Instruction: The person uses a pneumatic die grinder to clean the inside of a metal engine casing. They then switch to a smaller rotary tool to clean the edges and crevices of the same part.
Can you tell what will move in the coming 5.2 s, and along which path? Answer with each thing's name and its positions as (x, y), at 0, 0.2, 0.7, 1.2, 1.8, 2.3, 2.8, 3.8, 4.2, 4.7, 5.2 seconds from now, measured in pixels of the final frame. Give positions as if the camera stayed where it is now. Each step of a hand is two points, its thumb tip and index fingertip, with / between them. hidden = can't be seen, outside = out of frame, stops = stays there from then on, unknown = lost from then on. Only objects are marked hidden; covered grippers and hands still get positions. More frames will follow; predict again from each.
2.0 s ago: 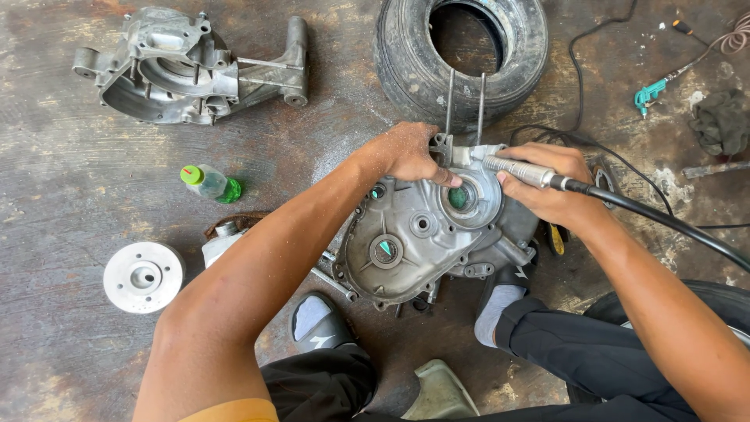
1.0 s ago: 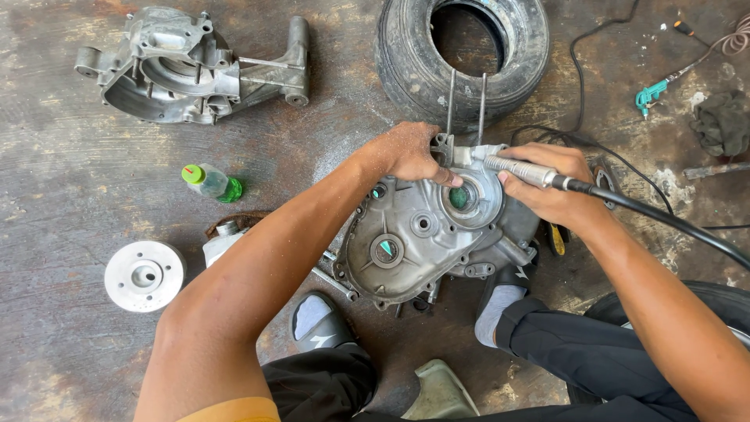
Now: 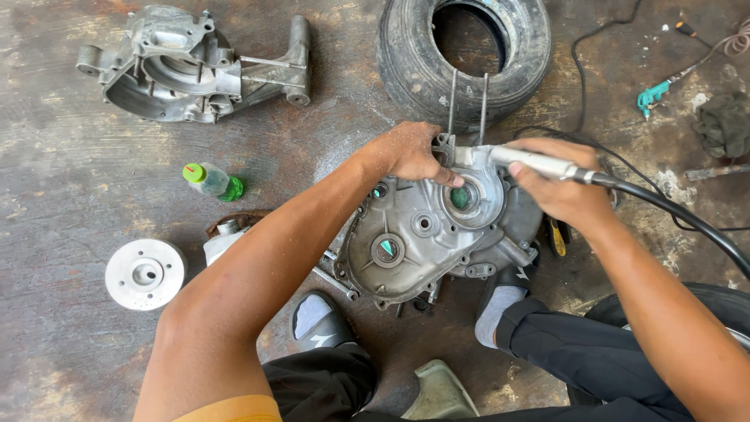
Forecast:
right hand: (516, 165)/(509, 150) (526, 161)/(523, 134) (513, 169)/(513, 146) (509, 169)/(506, 152) (504, 169)/(502, 152) (504, 171)/(500, 152) stops

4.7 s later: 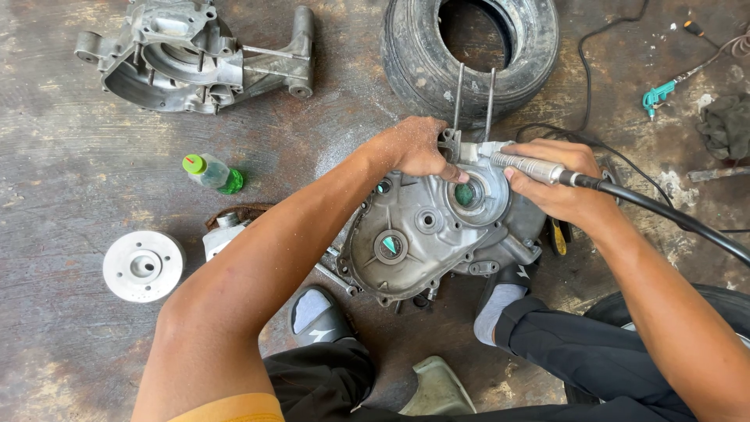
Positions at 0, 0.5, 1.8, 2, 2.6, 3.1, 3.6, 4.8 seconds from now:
left hand: (471, 177)/(443, 148) (469, 182)/(443, 149) (469, 180)/(440, 148) (467, 180)/(439, 148) (467, 179)/(439, 148) (457, 180)/(439, 131) (458, 184)/(440, 137) (455, 183)/(438, 142)
right hand: (510, 170)/(504, 151) (510, 172)/(505, 152) (508, 170)/(504, 152) (509, 171)/(504, 152) (509, 171)/(502, 153) (521, 166)/(520, 136) (515, 175)/(511, 151) (508, 175)/(506, 155)

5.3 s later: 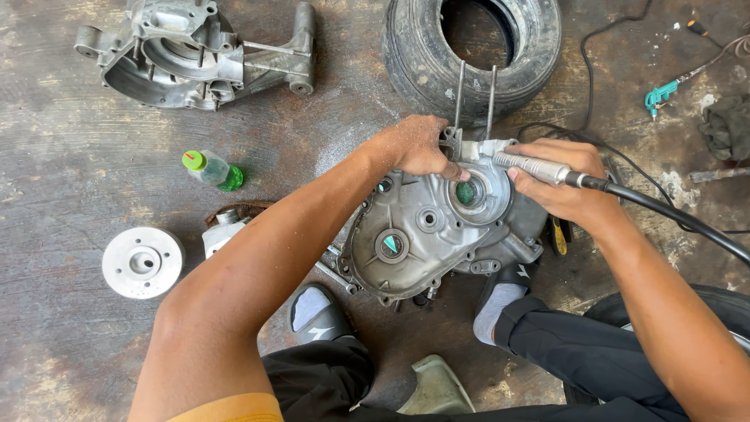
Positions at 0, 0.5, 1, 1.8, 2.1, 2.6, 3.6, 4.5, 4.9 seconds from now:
grey metal engine casing half with two long studs: (441, 217) (439, 217) (439, 217) (450, 236) (451, 232) (451, 235) (499, 257) (493, 273) (502, 241)
silver die grinder with black flexible shaft: (537, 168) (535, 167) (543, 163) (585, 154) (580, 151) (580, 153) (665, 137) (635, 125) (618, 67)
left hand: (459, 180)/(442, 138) (458, 180)/(440, 134) (458, 181)/(442, 139) (475, 199)/(432, 151) (477, 201)/(436, 153) (476, 206)/(437, 155) (497, 241)/(447, 162) (508, 259)/(440, 229) (492, 252)/(458, 208)
right hand: (514, 175)/(513, 152) (511, 175)/(508, 152) (516, 166)/(511, 142) (566, 141)/(573, 108) (562, 136)/(567, 107) (566, 142)/(568, 110) (657, 115)/(680, 97) (628, 99)/(645, 82) (605, 50)/(626, 24)

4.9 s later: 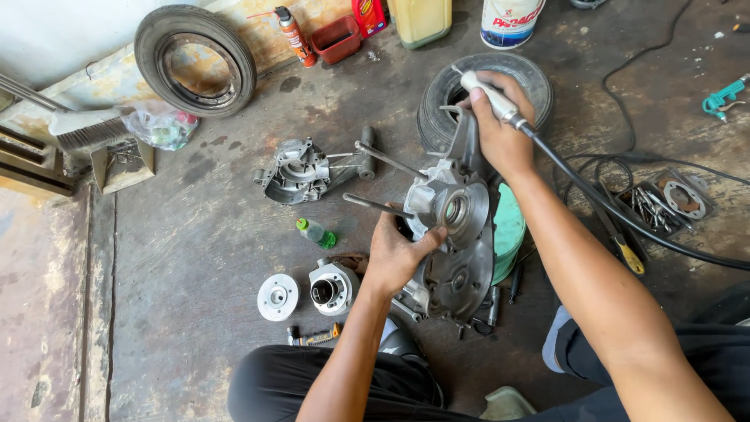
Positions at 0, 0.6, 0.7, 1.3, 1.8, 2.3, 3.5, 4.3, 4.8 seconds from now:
grey metal engine casing half with two long studs: (457, 229) (452, 187) (458, 185) (464, 194) (464, 196) (460, 196) (476, 182) (457, 171) (450, 168)
silver die grinder with black flexible shaft: (492, 98) (527, 164) (528, 165) (532, 163) (575, 172) (557, 167) (561, 142) (531, 120) (532, 152)
left hand: (440, 234)/(422, 213) (438, 195)/(419, 197) (438, 200)/(426, 201) (432, 213)/(424, 218) (437, 222)/(435, 213) (442, 226)/(447, 241) (415, 193)/(391, 208) (407, 193)/(369, 179) (406, 197)/(366, 183)
right hand: (475, 95)/(478, 78) (507, 160)/(521, 140) (509, 166)/(521, 144) (517, 163)/(524, 144) (560, 161)/(571, 154) (538, 174)/(551, 149) (543, 145)/(553, 129) (518, 120)/(523, 106) (522, 149)/(531, 133)

